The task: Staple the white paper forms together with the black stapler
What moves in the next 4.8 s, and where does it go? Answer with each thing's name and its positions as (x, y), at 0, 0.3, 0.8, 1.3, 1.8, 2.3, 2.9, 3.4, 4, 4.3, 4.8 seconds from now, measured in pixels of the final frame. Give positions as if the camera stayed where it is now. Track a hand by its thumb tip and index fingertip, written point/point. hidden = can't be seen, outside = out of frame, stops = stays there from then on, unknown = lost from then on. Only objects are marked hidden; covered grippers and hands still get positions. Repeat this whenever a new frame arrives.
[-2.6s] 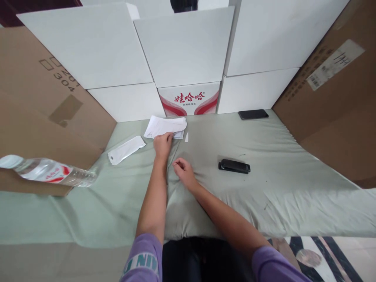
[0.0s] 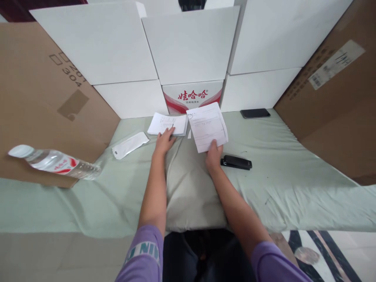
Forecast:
thin set of white paper forms: (207, 127) (210, 128) (207, 130) (188, 143) (177, 146) (181, 147) (177, 144) (176, 142) (176, 142) (186, 132) (186, 128)
left hand: (174, 138)/(174, 129) (176, 137)/(176, 133) (169, 131)/(172, 132) (189, 159)/(189, 156) (160, 141)/(157, 137) (167, 143)/(167, 142) (167, 144)/(165, 142) (162, 141)/(161, 139) (160, 140)/(161, 140) (158, 140)/(162, 141) (163, 143)/(160, 141)
right hand: (215, 140)/(214, 134) (215, 140)/(216, 134) (210, 140)/(212, 135) (195, 150)/(193, 143) (197, 151)/(194, 144) (193, 146)/(191, 145) (192, 149)/(189, 148) (194, 145)/(192, 149) (196, 145)/(194, 149) (204, 140)/(200, 145) (205, 141)/(201, 146)

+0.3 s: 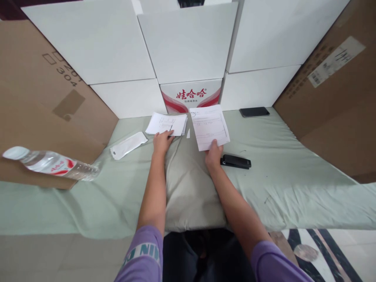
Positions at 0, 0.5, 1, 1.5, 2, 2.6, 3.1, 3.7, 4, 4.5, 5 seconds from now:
thin set of white paper forms: (209, 127) (205, 129) (187, 142) (176, 145) (179, 147) (176, 143) (174, 142) (174, 141) (184, 131) (185, 127) (184, 126)
left hand: (174, 137)/(174, 132) (167, 131)/(170, 132) (188, 158)/(188, 156) (158, 141)/(155, 137) (166, 143)/(166, 142) (165, 144)/(164, 142) (160, 140)/(160, 138) (158, 140)/(159, 139) (155, 140)/(160, 140) (161, 142)/(158, 141) (158, 140)/(158, 141)
right hand: (214, 140)/(215, 134) (209, 140)/(210, 134) (194, 149)/(192, 142) (196, 150)/(192, 143) (192, 145)/(190, 144) (191, 148)/(188, 147) (192, 145)/(190, 148) (194, 145)/(192, 149) (203, 139)/(199, 145) stops

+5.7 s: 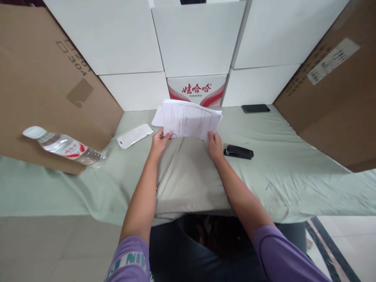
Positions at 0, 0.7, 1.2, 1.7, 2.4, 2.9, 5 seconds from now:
thin set of white paper forms: (191, 120) (186, 136) (187, 137) (210, 178) (225, 182) (225, 182) (231, 188)
black stapler: (239, 152) (239, 152) (239, 152) (239, 152) (239, 152) (233, 154) (246, 154)
left hand: (172, 132)/(170, 132) (170, 132)/(161, 123) (167, 130)/(162, 122) (206, 153)/(204, 155) (207, 158)/(211, 158) (207, 158)/(212, 157) (238, 135)/(239, 140)
right hand: (210, 131)/(205, 132) (203, 135)/(201, 131) (204, 132)/(201, 131) (224, 182)/(221, 181) (249, 182)/(251, 180) (225, 142)/(225, 144) (223, 144)/(220, 145)

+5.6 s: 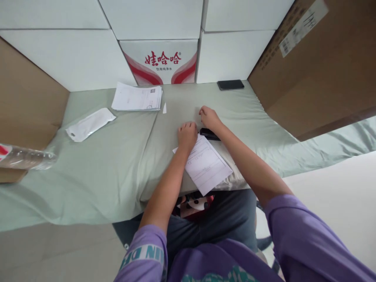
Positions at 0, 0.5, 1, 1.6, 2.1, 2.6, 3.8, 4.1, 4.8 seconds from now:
thin set of white paper forms: (207, 164) (206, 166) (206, 166) (205, 164) (193, 157) stops
black stapler: (210, 134) (214, 134) (218, 136) (211, 134) (211, 130) (205, 132) (210, 135) stops
left hand: (195, 128)/(196, 129) (198, 111)/(203, 112) (209, 118)/(211, 120) (197, 136)/(198, 133) (178, 134)/(179, 131) (205, 134)/(201, 135) (197, 137)/(196, 136) (197, 137)/(197, 137) (195, 134)/(196, 134)
right hand: (202, 112)/(198, 115) (196, 121)/(196, 120) (199, 121)/(194, 119) (201, 122)/(199, 120) (206, 130)/(204, 127) (201, 136)/(199, 132) (219, 127)/(216, 126) (219, 127)/(215, 126) (224, 125)/(218, 126)

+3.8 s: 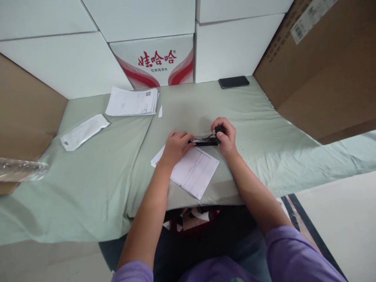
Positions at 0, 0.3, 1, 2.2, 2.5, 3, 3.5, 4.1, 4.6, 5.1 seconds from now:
black stapler: (207, 140) (208, 140) (207, 138) (197, 134) (196, 131) (194, 132) (192, 134) (194, 133) (196, 130) (205, 130)
left hand: (194, 143)/(193, 142) (194, 142)/(195, 143) (191, 139)/(192, 140) (190, 132)/(188, 127) (194, 131)/(188, 129) (188, 129)/(187, 126) (185, 130)/(185, 128) (183, 128)/(185, 128) (181, 128)/(186, 129) (186, 130)/(189, 132)
right hand: (217, 132)/(214, 130) (216, 133)/(213, 130) (222, 129)/(217, 131) (205, 139)/(208, 144) (202, 138)/(207, 144) (195, 144)/(200, 148) (192, 148)/(198, 151) (198, 141)/(202, 146) (203, 130)/(204, 138) (215, 117)/(209, 125)

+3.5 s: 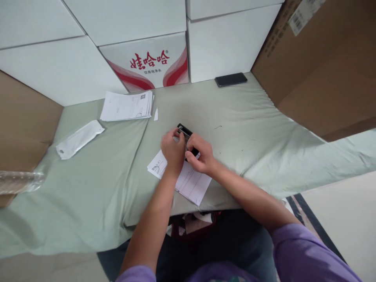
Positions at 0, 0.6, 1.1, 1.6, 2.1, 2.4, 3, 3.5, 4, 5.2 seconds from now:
black stapler: (187, 137) (189, 137) (190, 134) (200, 133) (209, 131) (207, 135) (207, 137) (203, 135) (196, 135) (203, 139)
silver strip of staples: hidden hidden (180, 133) (185, 134) (167, 137) (168, 134) (170, 133) (176, 133) (174, 133) (191, 137)
left hand: (182, 133)/(181, 131) (179, 131)/(181, 130) (176, 132)/(181, 133) (182, 133)/(185, 135) (167, 135)/(168, 137) (170, 131)/(170, 135) (170, 128)/(172, 128) (177, 130)/(181, 130) (176, 129)/(177, 128) (190, 137)/(194, 135)
right hand: (186, 153)/(194, 156) (192, 146)/(197, 150) (198, 133)/(200, 142) (210, 119)/(205, 127) (219, 110)/(213, 114) (200, 122)/(205, 116) (202, 127)/(206, 122) (199, 128)/(198, 119) (192, 137)/(189, 128) (206, 124)/(208, 117)

